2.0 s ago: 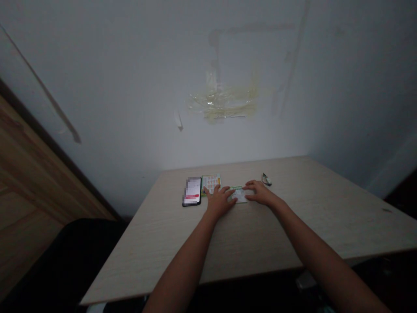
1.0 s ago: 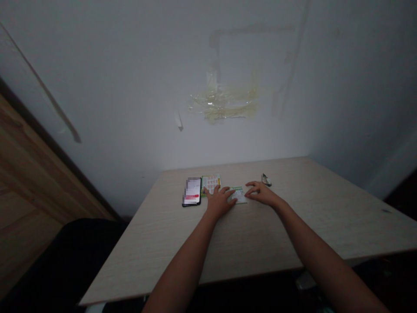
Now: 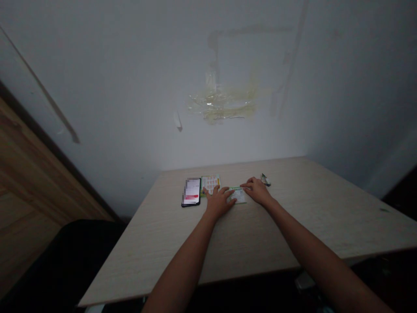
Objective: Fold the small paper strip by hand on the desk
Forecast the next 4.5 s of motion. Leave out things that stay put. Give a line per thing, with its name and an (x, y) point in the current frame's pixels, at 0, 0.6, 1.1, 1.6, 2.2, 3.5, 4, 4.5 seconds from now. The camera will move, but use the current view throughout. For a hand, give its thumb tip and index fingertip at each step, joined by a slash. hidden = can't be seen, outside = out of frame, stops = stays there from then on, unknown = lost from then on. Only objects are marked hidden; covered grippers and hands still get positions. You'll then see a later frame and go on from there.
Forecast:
left hand: (236, 200)/(235, 191) (233, 197)/(233, 190) (233, 199)/(232, 194) (235, 198)/(232, 196) (232, 199)/(227, 186) (236, 202)/(235, 194) stops
right hand: (244, 188)/(241, 186) (240, 201)/(237, 195) (241, 200)/(239, 197) (239, 199)/(238, 197) (242, 194)/(237, 180) (245, 200)/(242, 193) (244, 196)/(243, 194) (245, 189)/(247, 194)

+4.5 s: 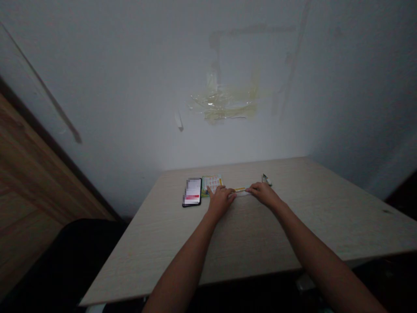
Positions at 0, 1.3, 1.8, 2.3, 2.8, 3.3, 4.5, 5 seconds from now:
right hand: (246, 190)/(248, 194) (243, 195)/(242, 194) (243, 192)/(241, 189) (242, 192)/(240, 190) stops

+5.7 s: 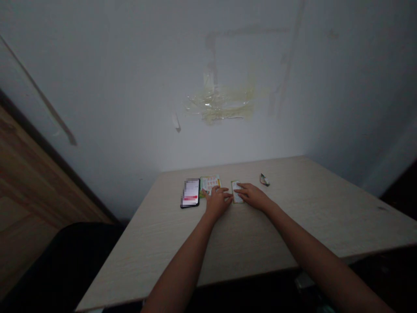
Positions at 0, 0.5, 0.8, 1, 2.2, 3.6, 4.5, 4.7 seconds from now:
right hand: (240, 195)/(235, 191) (239, 195)/(234, 191) (240, 195)/(234, 191) (240, 195)/(234, 191) (240, 197)/(235, 189) (244, 202)/(240, 192) stops

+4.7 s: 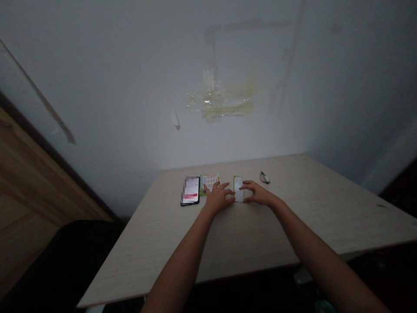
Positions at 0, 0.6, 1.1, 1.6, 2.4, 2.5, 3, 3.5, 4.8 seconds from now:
right hand: (244, 201)/(240, 190) (245, 193)/(245, 191) (244, 188)/(243, 188) (244, 186)/(242, 184) (242, 185)/(241, 184) (242, 184)/(241, 183) (242, 184)/(240, 180) (244, 190)/(243, 191) (243, 184)/(240, 180)

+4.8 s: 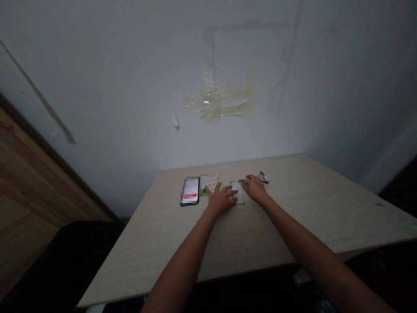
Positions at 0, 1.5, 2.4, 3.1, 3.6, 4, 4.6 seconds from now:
right hand: (242, 184)/(240, 181) (242, 194)/(240, 186) (244, 204)/(240, 187) (244, 192)/(242, 190) (244, 192)/(244, 192) (243, 187)/(242, 188) (241, 185)/(240, 183)

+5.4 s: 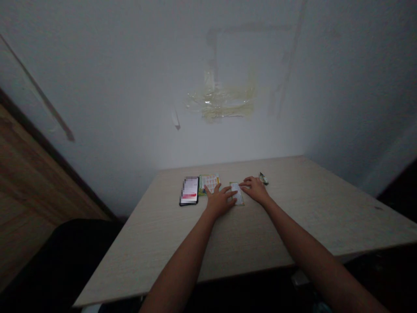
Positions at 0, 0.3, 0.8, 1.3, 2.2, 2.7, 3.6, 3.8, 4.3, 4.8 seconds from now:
right hand: (241, 187)/(240, 185) (240, 189)/(240, 185) (242, 197)/(240, 187) (244, 206)/(240, 187) (243, 193)/(243, 194) (242, 189)/(242, 189) (242, 185)/(239, 181) (243, 185)/(241, 181) (241, 189)/(241, 183) (242, 195)/(241, 186)

